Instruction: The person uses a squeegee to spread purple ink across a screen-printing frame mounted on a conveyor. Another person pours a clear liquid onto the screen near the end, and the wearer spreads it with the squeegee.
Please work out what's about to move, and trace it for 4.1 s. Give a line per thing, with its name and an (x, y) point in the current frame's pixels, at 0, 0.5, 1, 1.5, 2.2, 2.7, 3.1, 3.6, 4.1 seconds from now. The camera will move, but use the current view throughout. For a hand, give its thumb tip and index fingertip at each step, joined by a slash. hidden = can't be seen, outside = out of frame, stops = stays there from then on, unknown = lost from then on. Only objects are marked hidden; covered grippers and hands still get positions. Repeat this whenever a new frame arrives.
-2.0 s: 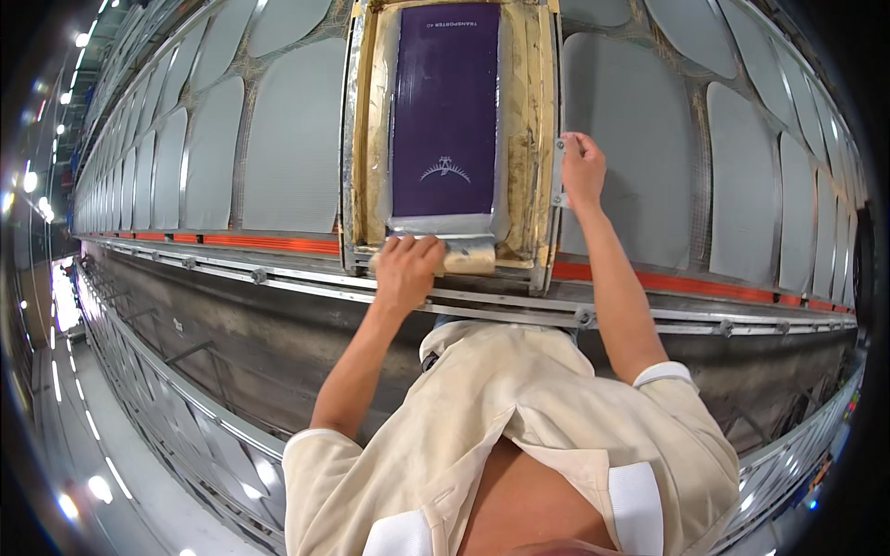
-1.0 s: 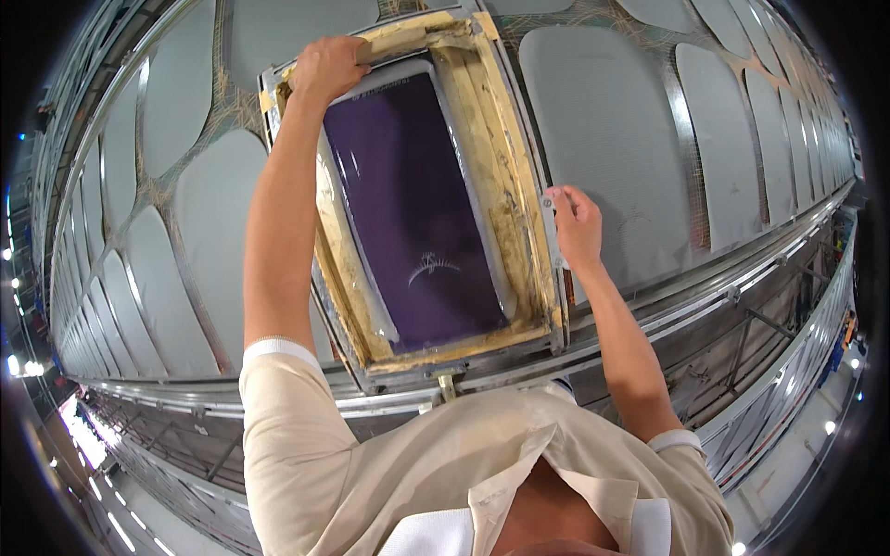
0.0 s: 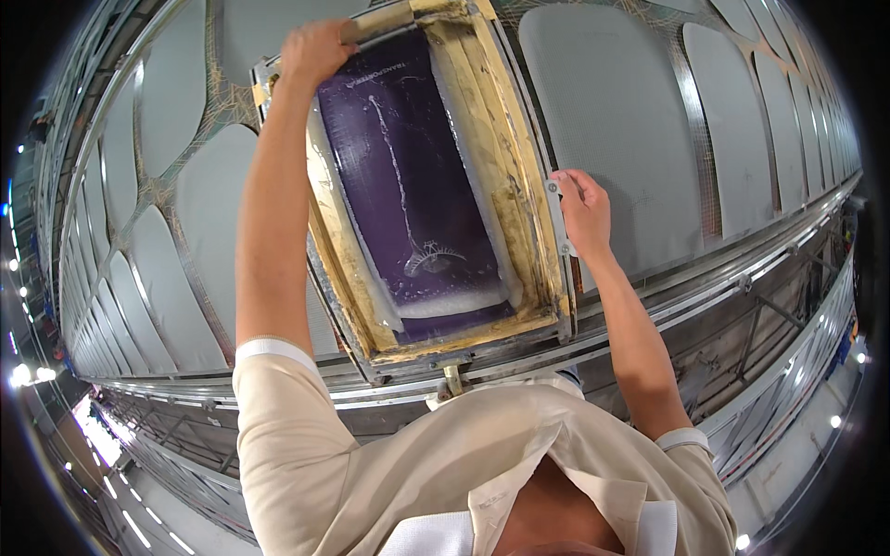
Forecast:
wooden-handled squeegee: (356, 28) (444, 289) (429, 320) (293, 372) (205, 144) (246, 256) (259, 305) (213, 127) (286, 355)
screen-printing frame with purple mesh: (413, 174) (409, 177) (382, 205) (252, 243) (262, 234) (259, 241) (255, 238) (260, 241) (269, 238)
left hand: (355, 45)/(348, 28) (423, 291)/(434, 287) (414, 327)/(422, 311) (290, 376)/(289, 364) (206, 155)/(202, 147) (240, 261)/(243, 251) (250, 305)/(254, 295) (218, 146)/(210, 133) (283, 357)/(283, 347)
right hand: (561, 176)/(552, 179) (554, 158)/(547, 159) (545, 144)/(539, 142) (344, 214)/(350, 208) (357, 229)/(361, 229) (354, 221)/(358, 219) (349, 219)/(357, 214) (351, 234)/(362, 231) (355, 206)/(369, 203)

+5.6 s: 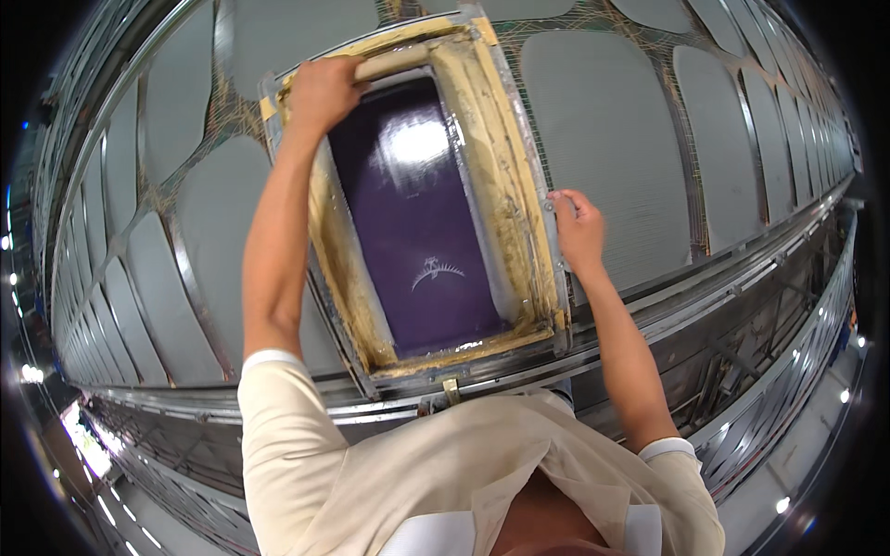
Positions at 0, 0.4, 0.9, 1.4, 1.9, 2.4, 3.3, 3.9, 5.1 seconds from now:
wooden-handled squeegee: (366, 68) (391, 152) (408, 213) (375, 81) (449, 334) (299, 359) (218, 193) (261, 327) (221, 331)
screen-printing frame with purple mesh: (414, 197) (413, 202) (411, 196) (415, 207) (414, 220) (265, 272) (262, 257) (259, 264) (258, 272)
left hand: (365, 86)/(363, 75) (389, 170)/(389, 154) (397, 218)/(406, 205) (378, 100)/(372, 80) (436, 339)/(447, 321) (299, 366)/(299, 350) (216, 205)/(219, 189) (246, 332)/(255, 316) (227, 341)/(220, 337)
right hand: (556, 194)/(551, 194) (551, 189)/(547, 187) (549, 186)/(547, 184) (556, 195)/(548, 193) (551, 173)/(546, 170) (379, 229)/(382, 219) (359, 249)/(367, 246) (352, 242)/(362, 232) (343, 232)/(350, 220)

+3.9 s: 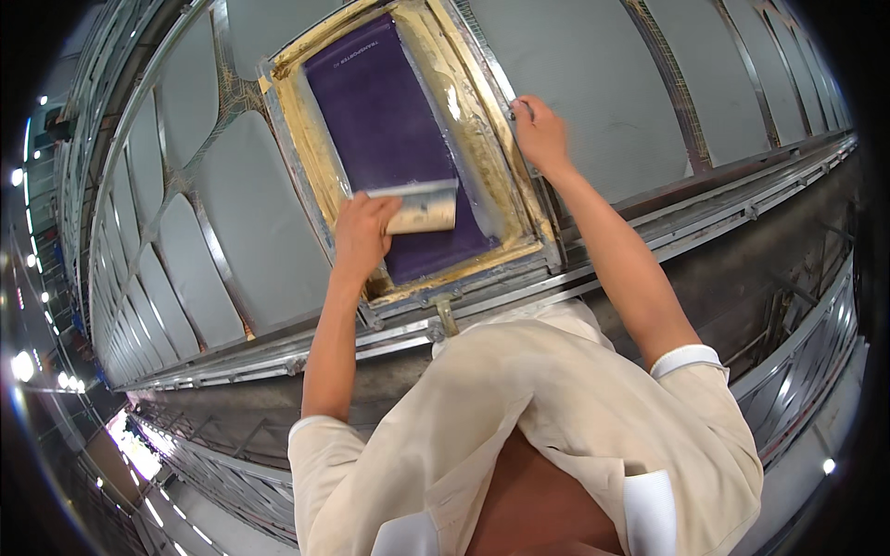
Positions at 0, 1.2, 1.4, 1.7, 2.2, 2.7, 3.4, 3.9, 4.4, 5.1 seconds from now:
wooden-handled squeegee: (400, 211) (340, 229) (329, 233) (387, 202) (333, 129) (289, 84) (339, 36) (433, 239) (331, 39) (437, 252)
left hand: (377, 223)/(395, 197) (349, 239)/(335, 240) (347, 238)/(331, 242) (390, 217)/(372, 220) (343, 144)/(329, 146) (308, 99)/(291, 104) (340, 52)/(338, 42) (420, 247)/(426, 234) (331, 56)/(331, 43) (430, 269)/(434, 248)
right hand: (515, 103)/(516, 101) (500, 99)/(498, 94) (502, 100)/(500, 95) (505, 99)/(504, 95) (512, 103)/(511, 104) (515, 108)/(515, 108) (522, 111)/(525, 113) (511, 95)/(514, 93) (522, 113)/(524, 114) (507, 92)/(505, 94)

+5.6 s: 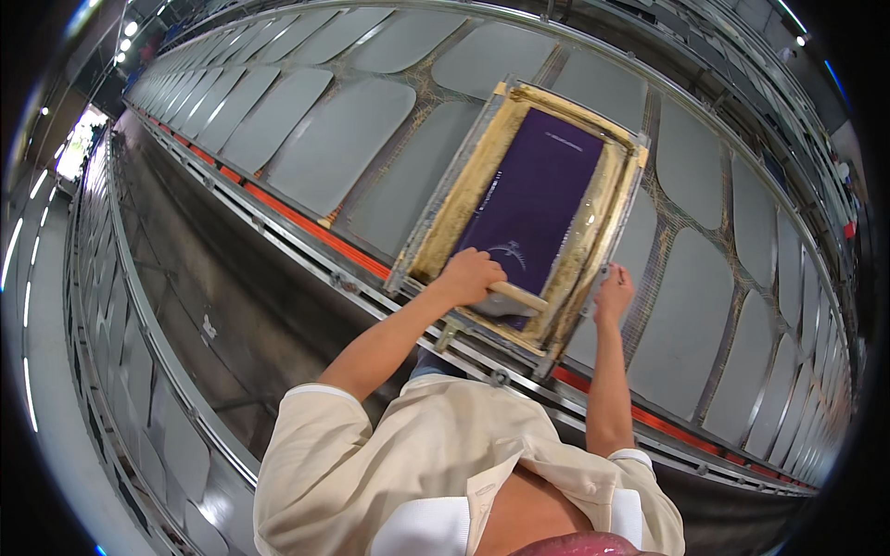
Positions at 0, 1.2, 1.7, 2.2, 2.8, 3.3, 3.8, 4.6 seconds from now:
wooden-handled squeegee: (501, 289) (567, 147) (573, 142) (496, 274) (572, 115) (499, 279) (486, 265) (368, 219)
screen-printing frame with purple mesh: (531, 213) (534, 214) (536, 216) (533, 209) (534, 209) (532, 211) (519, 193) (428, 161)
left hand: (483, 291)/(500, 282) (553, 147)/(565, 147) (559, 147)/(564, 141) (482, 266)/(499, 263) (568, 128)/(575, 119) (483, 272)/(500, 266) (461, 265)/(480, 255) (355, 218)/(373, 210)
right hand: (615, 265)/(609, 263) (614, 276)/(609, 277) (615, 275)/(612, 277) (616, 265)/(614, 265) (614, 278)/(609, 281) (616, 264)/(611, 264) (614, 234)/(610, 240) (505, 205)/(504, 211)

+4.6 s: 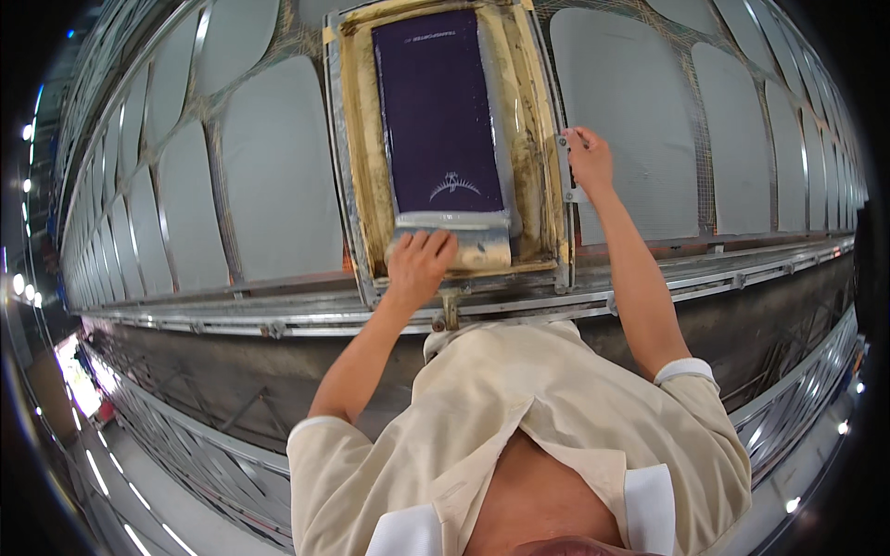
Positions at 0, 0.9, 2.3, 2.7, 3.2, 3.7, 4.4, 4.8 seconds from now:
wooden-handled squeegee: (452, 246) (433, 53) (449, 219) (470, 234) (449, 248) (448, 191) (428, 11) (456, 235)
left hand: (434, 254)/(452, 233) (419, 64)/(420, 50) (429, 220)/(443, 205) (450, 244)/(461, 228) (437, 266)/(449, 242) (426, 201)/(445, 183) (418, 27)/(422, 12) (434, 232)/(449, 221)
right hand: (570, 133)/(565, 136) (566, 135)/(570, 142) (567, 126)/(564, 131) (588, 108)/(582, 111) (571, 118)/(564, 118) (578, 128)/(570, 133) (578, 132)/(575, 138) (573, 118)/(565, 127)

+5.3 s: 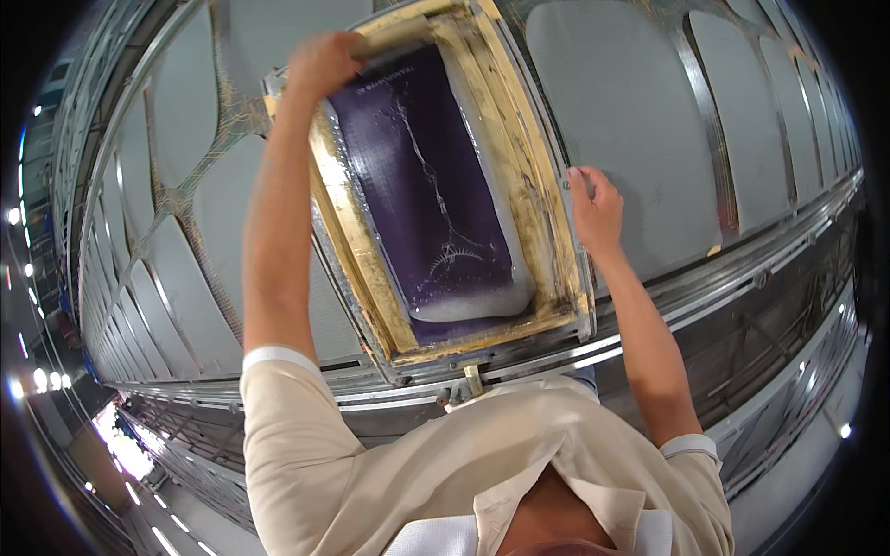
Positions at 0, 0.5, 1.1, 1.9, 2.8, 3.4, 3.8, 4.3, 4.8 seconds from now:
wooden-handled squeegee: (371, 43) (440, 233) (379, 331) (269, 249) (279, 283) (228, 155) (248, 194) (307, 350) (224, 359)
screen-printing frame with purple mesh: (424, 185) (425, 182) (329, 239) (285, 245) (280, 251) (285, 250) (281, 248) (266, 265) (189, 302)
left hand: (366, 67)/(362, 47) (417, 244)/(428, 230) (367, 339)/(370, 324) (258, 261)/(262, 247) (273, 289)/(275, 280) (228, 172)/(224, 159) (247, 208)/(242, 197) (299, 348)/(298, 341) (224, 365)/(220, 356)
right hand: (572, 171)/(573, 174) (569, 155)/(565, 159) (463, 173)/(470, 170) (375, 227)/(382, 224) (362, 223)/(377, 213) (377, 233)/(379, 231) (373, 230)/(378, 225) (358, 215)/(369, 208) (235, 280)/(245, 273)

